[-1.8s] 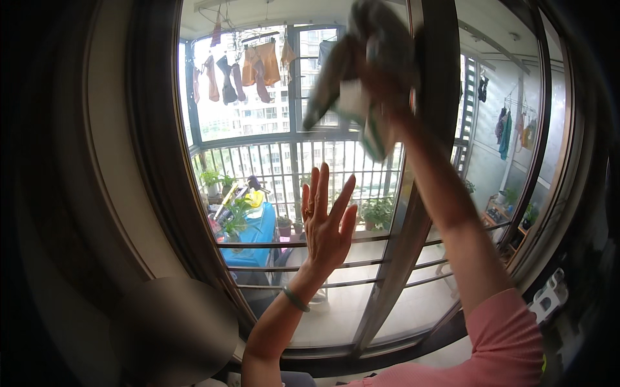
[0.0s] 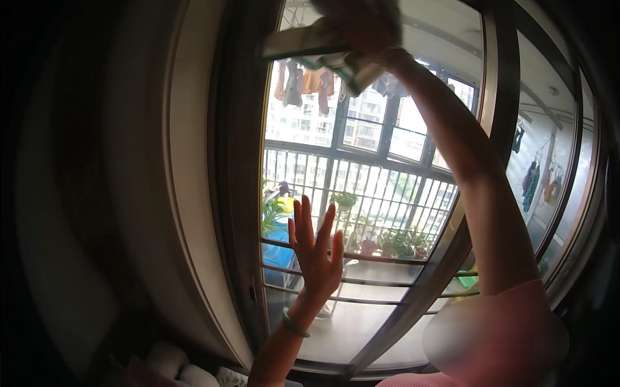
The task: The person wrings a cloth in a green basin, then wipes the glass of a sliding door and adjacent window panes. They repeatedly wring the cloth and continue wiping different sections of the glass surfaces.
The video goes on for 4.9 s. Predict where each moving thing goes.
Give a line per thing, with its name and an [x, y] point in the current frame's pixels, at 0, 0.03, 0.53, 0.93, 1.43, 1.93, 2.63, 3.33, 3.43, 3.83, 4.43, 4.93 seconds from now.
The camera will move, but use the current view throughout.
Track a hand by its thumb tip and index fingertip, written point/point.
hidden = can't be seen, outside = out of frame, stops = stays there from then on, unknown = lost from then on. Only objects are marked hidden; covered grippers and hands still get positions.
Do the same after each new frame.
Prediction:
white cloth with green trim: [341, 41] [348, 44] [379, 255] [451, 86] [386, 282] [344, 174] [356, 204] [317, 323] [307, 308] [290, 310] [285, 358] [327, 365]
left hand: [336, 233]/[329, 206] [337, 232]/[329, 206] [373, 276]/[365, 258] [420, 229]/[425, 200] [391, 299]/[393, 278] [366, 266]/[348, 243] [370, 282]/[354, 265] [339, 341]/[322, 340] [340, 336]/[322, 335] [342, 344]/[328, 344] [327, 363]/[319, 365] [354, 359]/[347, 363]
right hand: [316, 29]/[310, 8] [320, 21]/outside [373, 266]/[370, 250] [442, 62]/[453, 46] [397, 276]/[381, 268] [323, 148]/[320, 127] [350, 227]/[340, 211] [320, 332]/[314, 327] [314, 316]/[308, 310] [296, 319]/[288, 312] [279, 363]/[276, 360] [332, 371]/[326, 370]

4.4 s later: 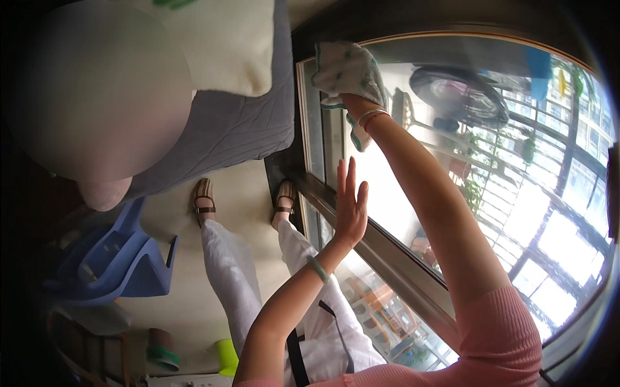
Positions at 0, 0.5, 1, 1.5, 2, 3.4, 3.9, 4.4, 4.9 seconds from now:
white cloth with green trim: [349, 79] [342, 167] [335, 69] [313, 152] [385, 113] hidden outside hidden outside
left hand: [367, 182]/[350, 157] [368, 220]/[352, 202] [386, 227]/[368, 204] [359, 232]/[350, 214] [413, 260]/[406, 231] outside outside unknown
right hand: [333, 66]/[334, 59] [330, 180]/[326, 166] [319, 64]/[324, 57] [299, 166]/[301, 159] [374, 139]/[375, 120] unknown

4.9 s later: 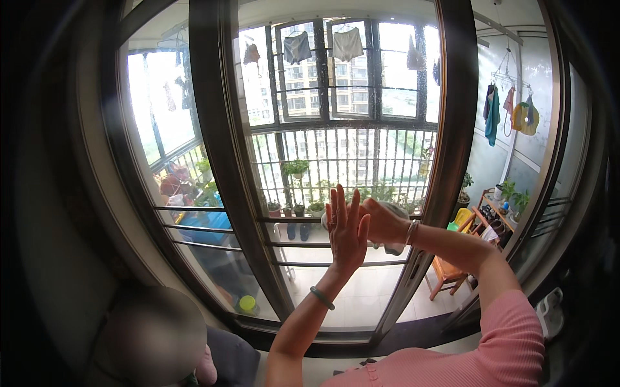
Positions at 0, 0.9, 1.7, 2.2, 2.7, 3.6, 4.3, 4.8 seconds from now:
white cloth with green trim: [380, 219] [375, 179] [414, 178] [381, 114] [369, 44] [313, 57] [289, 153] [267, 175]
left hand: [366, 214]/[356, 187] [387, 196]/[385, 168] [421, 187]/[426, 162] [399, 174]/[403, 145] [383, 135]/[384, 98] [330, 146]/[319, 115] [316, 232]/[318, 216] [296, 229]/[291, 212]
right hand: [355, 226]/[342, 216] [380, 189]/[369, 177] [405, 179]/[398, 161] [385, 129]/[382, 109] [359, 13]/outside [295, 6]/outside [283, 144]/[258, 131] [258, 170]/[241, 163]

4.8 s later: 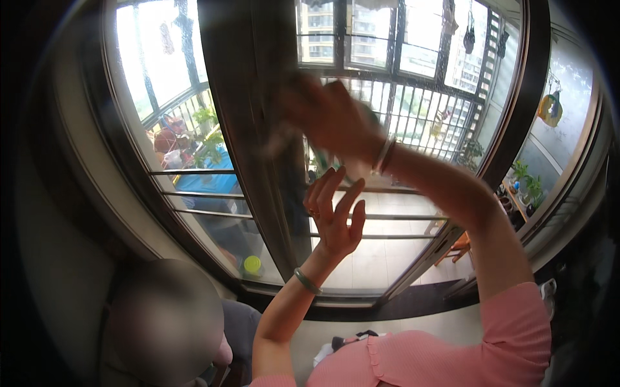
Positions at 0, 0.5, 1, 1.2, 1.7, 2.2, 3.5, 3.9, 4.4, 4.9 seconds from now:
white cloth with green trim: [320, 126] [351, 89] [351, 203] [357, 218] [403, 101] [432, 138] [469, 175] [487, 130] [437, 115] [478, 5]
left hand: [363, 201]/[359, 180] [318, 203]/[313, 181] [325, 205]/[303, 179] [332, 209]/[316, 184] [408, 179]/[406, 145] [425, 206]/[429, 173] [463, 233]/[474, 206] [472, 219]/[486, 191] [454, 209]/[469, 184] [456, 178]/[476, 147]
right hand: [307, 119]/[285, 109] [335, 68]/[310, 46] [334, 207]/[323, 201] [359, 218]/[343, 215] [405, 72]/[398, 54] [425, 128]/[423, 105] [457, 183]/[468, 168] [490, 122]/[498, 109] [436, 117]/[431, 95] unknown

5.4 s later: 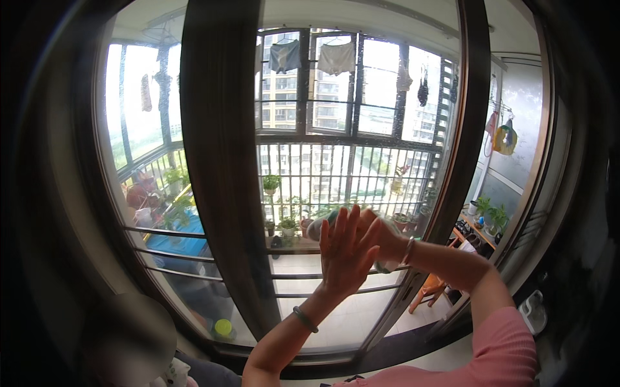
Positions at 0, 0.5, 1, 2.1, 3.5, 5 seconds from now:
white cloth with green trim: [356, 232] [349, 140] [287, 209] [364, 298] [359, 318] [297, 320]
left hand: [375, 247]/[376, 218] [330, 240]/[329, 211] [335, 269]/[332, 246] [364, 316]/[341, 307] [352, 356]/[334, 360] [342, 331]/[324, 331]
right hand: [345, 245]/[337, 229] [335, 117]/[321, 91] [269, 216]/[250, 201] [353, 305]/[345, 304] [362, 322]/[354, 327] [295, 321]/[283, 323]

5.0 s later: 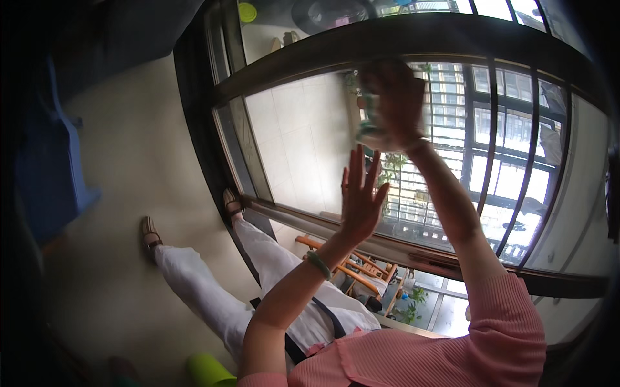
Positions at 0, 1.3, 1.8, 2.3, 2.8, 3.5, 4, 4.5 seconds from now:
white cloth with green trim: [383, 104] [339, 148] [306, 155] [288, 183] [251, 125] [279, 221] [232, 255] [162, 337]
left hand: [390, 185]/[376, 152] [344, 214]/[328, 190] [334, 212]/[318, 190] [307, 204]/[289, 189] [297, 207]/[281, 193] [272, 229]/[251, 216] [216, 267]/[195, 248] [145, 349]/[137, 325]
right hand: [376, 101]/[375, 81] [340, 151]/[327, 130] [304, 161]/[293, 146] [279, 191]/[277, 189] [252, 136]/[244, 125] [269, 210]/[264, 202] [224, 241]/[215, 222] [141, 335]/[135, 318]

